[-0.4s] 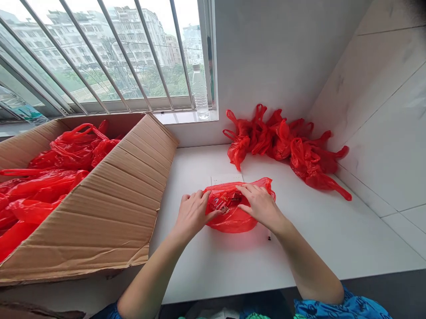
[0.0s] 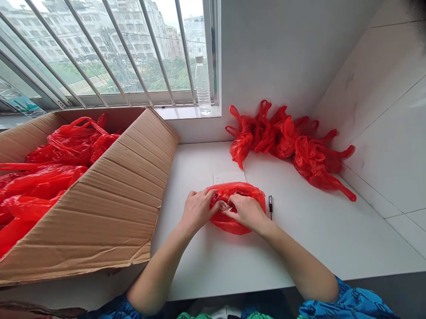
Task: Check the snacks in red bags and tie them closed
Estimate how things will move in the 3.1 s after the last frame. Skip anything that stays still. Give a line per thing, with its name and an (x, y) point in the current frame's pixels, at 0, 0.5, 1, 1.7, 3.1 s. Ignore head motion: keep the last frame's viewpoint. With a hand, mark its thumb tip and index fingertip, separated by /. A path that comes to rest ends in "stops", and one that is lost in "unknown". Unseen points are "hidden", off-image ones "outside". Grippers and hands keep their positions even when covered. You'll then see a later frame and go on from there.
left hand: (218, 201)/(218, 195) (213, 196)/(213, 196) (223, 197)/(222, 199) (227, 202)/(225, 211) (230, 205)/(227, 214)
right hand: (226, 210)/(232, 210) (222, 204)/(224, 203) (234, 191)/(233, 189) (237, 188)/(238, 199) (232, 193)/(238, 205)

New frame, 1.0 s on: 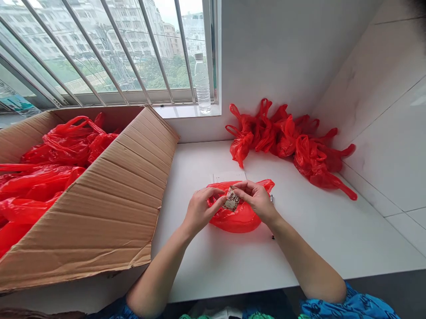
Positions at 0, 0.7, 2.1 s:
left hand: (225, 196)/(224, 199) (229, 202)/(227, 211) (232, 205)/(228, 214)
right hand: (236, 190)/(234, 188) (238, 188)/(240, 199) (234, 192)/(240, 205)

